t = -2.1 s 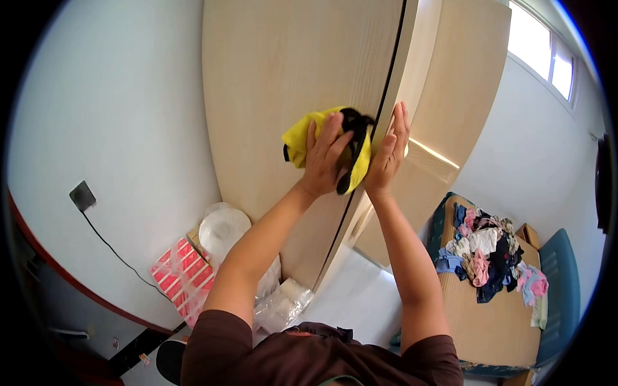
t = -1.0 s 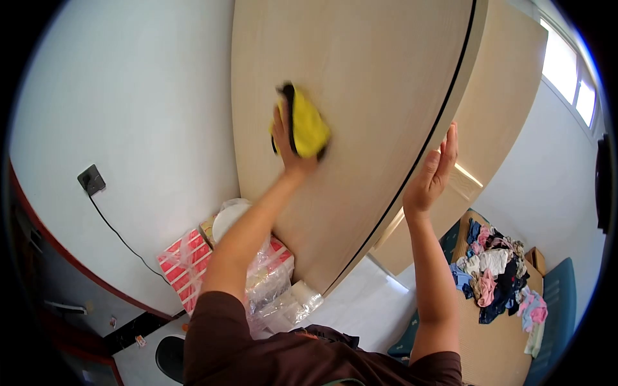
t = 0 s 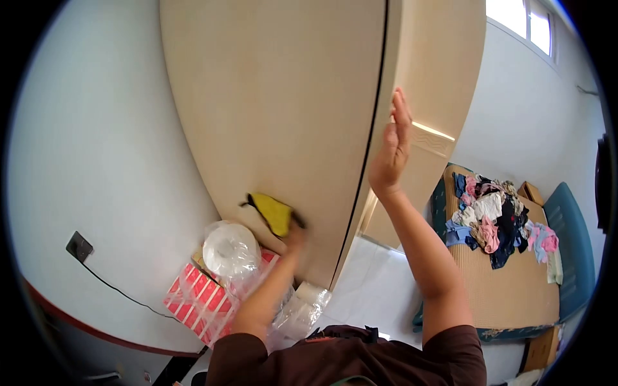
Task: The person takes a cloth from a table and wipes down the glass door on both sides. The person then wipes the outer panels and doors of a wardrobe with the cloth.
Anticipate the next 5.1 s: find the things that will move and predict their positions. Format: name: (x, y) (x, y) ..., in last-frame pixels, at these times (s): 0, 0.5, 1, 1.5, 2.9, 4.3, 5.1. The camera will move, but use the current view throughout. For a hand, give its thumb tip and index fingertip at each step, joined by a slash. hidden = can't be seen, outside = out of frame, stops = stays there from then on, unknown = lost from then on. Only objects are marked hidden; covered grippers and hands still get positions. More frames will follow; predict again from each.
yellow cloth with black trim: (273, 213) (363, 91) (373, 143) (356, 231) (442, 173) (423, 23) (391, 136)
left hand: (287, 212)/(274, 206) (388, 88)/(381, 51) (387, 159)/(390, 149) (360, 238)/(367, 227) (440, 171)/(433, 169) (385, 156)/(383, 147) (408, 169)/(413, 152)
right hand: (394, 123)/(395, 94) (396, 235)/(395, 225) (405, 294)/(398, 294) (420, 321)/(413, 321) (452, 244)/(439, 239) (419, 10)/outside (393, 164)/(395, 154)

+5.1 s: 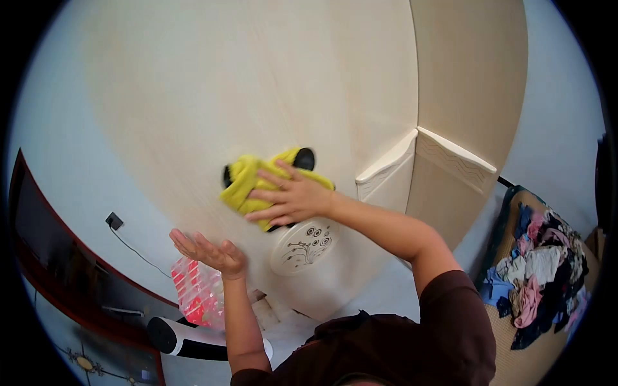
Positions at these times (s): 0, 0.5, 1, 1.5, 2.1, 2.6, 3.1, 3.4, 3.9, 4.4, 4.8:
yellow cloth with black trim: (270, 185) (388, 146) (414, 129) (438, 148) (392, 174) (377, 180) (380, 184) (394, 188) (421, 192) (459, 156) (492, 94)
wardrobe door with white handle: (381, 140) (381, 140) (381, 140) (381, 140) (381, 140) (399, 151) (398, 145) (400, 142) (415, 118) (449, 86) (462, 91)
left hand: (225, 242)/(192, 231) (242, 224)/(223, 206) (248, 216)/(230, 199) (249, 213)/(233, 198) (252, 213)/(234, 197) (247, 214)/(231, 199) (244, 222)/(227, 206) (344, 219)/(336, 195) (411, 199)/(383, 172) (443, 215)/(425, 173) (467, 224)/(461, 177)
right hand: (272, 222)/(249, 215) (375, 156)/(388, 138) (401, 140)/(410, 126) (440, 153)/(440, 151) (404, 157)/(404, 155) (377, 159)/(393, 163) (383, 161)/(393, 160) (394, 166)/(398, 163) (423, 170)/(419, 170) (463, 188)/(462, 167) (474, 124)/(478, 97)

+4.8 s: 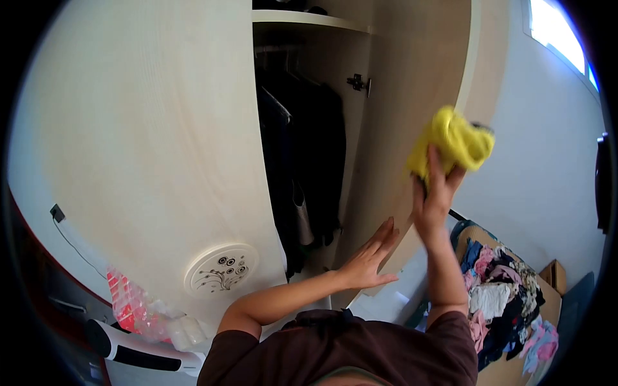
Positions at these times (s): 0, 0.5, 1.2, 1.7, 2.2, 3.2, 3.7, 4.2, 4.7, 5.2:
yellow cloth with black trim: (451, 145) (483, 78) (438, 92) (379, 108) (403, 233) (377, 229) (326, 180) hidden (127, 363) hidden
wardrobe door with round floral emblem: (169, 159) (169, 159) (169, 159) (169, 159) (169, 159) (171, 180) (185, 226) hidden hidden hidden
wardrobe door with white handle: (406, 145) (418, 158) (443, 150) stops
left hand: (396, 278)/(396, 229) (418, 256)/(431, 219) (341, 230)/(341, 213) (292, 185)/(289, 175) (295, 190)/(291, 180) (296, 218)/(283, 216) (341, 283)/(323, 281) (332, 385)/(317, 382) outside outside
right hand: (420, 177)/(430, 147) (458, 89)/(451, 62) (428, 112)/(420, 97) (372, 123)/(367, 107) (397, 242)/(393, 236) (385, 235)/(382, 223) (340, 200)/(325, 160) unknown

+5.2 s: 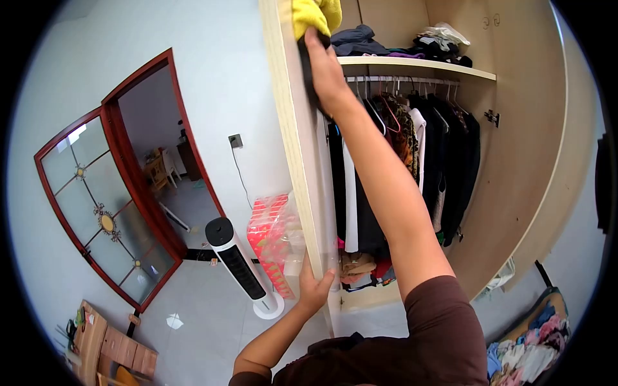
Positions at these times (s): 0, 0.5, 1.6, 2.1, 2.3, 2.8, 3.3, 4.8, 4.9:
yellow cloth with black trim: (315, 21) (329, 177) (336, 297) (340, 237) (345, 277) (332, 302) (320, 324) (289, 288) (289, 294)
wardrobe door with round floral emblem: (304, 159) (294, 163) (303, 204) (295, 214) (291, 194) (286, 208) (283, 219) (311, 223) (311, 223)
left hand: (331, 270)/(317, 247) (322, 269)/(308, 253) (322, 279)/(303, 245) (314, 279)/(307, 251) (310, 282)/(304, 254) unknown
right hand: (306, 38)/(304, 30) (315, 200)/(325, 173) (331, 277)/(324, 279) (340, 239)/(330, 229) (343, 187)/(340, 187) (339, 278)/(334, 277) (332, 291)/(330, 283) (290, 307)/(277, 286) (283, 314)/(275, 293)

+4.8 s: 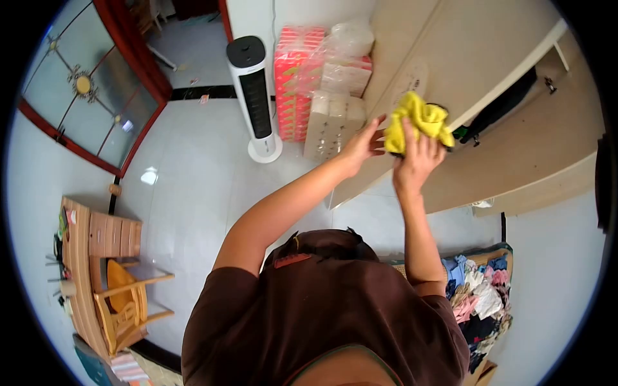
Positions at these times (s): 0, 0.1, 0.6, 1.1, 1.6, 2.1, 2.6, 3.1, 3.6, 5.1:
yellow cloth with black trim: (417, 125) (397, 133) (387, 108) (418, 151) (418, 157) (441, 61) (465, 95) (404, 90) (405, 47) (485, 125)
wardrobe door with round floral emblem: (464, 68) (464, 68) (464, 68) (479, 68) (493, 90) (492, 109) (491, 102) (488, 93) (488, 84) (487, 58)
left hand: (374, 119)/(388, 120) (370, 127)/(384, 130) (378, 102)/(392, 101) (424, 161)/(421, 139) (415, 146)/(418, 147) (445, 64)/(447, 56) (473, 115)/(485, 105) (404, 93)/(400, 88) (409, 51)/(403, 47) (477, 139)/(492, 138)
right hand: (405, 149)/(406, 120) (387, 158)/(392, 128) (474, 106)/(509, 96) (513, 76)/(518, 78) (536, 102)/(535, 103) (540, 105)/(539, 102) (540, 101)/(539, 96) (540, 99)/(537, 94) (539, 99)/(535, 95) (533, 126)/(530, 119)

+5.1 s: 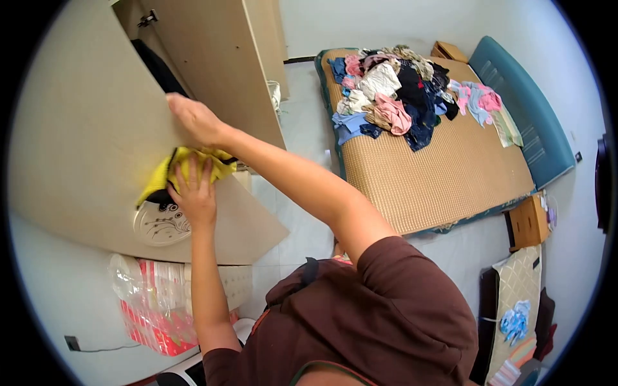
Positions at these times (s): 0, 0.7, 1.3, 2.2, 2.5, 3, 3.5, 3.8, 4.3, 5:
yellow cloth with black trim: (186, 174) (225, 190) (333, 107) (243, 26) (243, 50) (234, 102) (214, 38) (206, 43) (255, 11) (261, 22)
wardrobe door with round floral emblem: (106, 154) (77, 133) stops
wardrobe door with white handle: (212, 63) (212, 63) (212, 63) (207, 43) (217, 37) (165, 44) (161, 56) (182, 47) stops
wardrobe door with white handle: (266, 43) (266, 43) (266, 43) (266, 43) (266, 43) (266, 43) (266, 43) (266, 43) (266, 43) (224, 44)
left hand: (206, 183)/(202, 162) (211, 177)/(212, 178) (313, 83)/(312, 83) (188, 84)/(184, 77) (205, 56)/(197, 48) (169, 57)/(153, 49) (157, 87)/(147, 75) (149, 96)/(138, 82) (150, 94)/(141, 85) (150, 95)/(141, 86)
right hand: (173, 106)/(166, 103) (350, 173)/(348, 180) (345, 95)/(330, 96) (242, 31)/(249, 13) (245, 53)/(245, 36) (235, 100)/(221, 90) (214, 41)/(216, 28) (205, 47)/(196, 39) (254, 8)/(258, 3) (258, 14)/(255, 19)

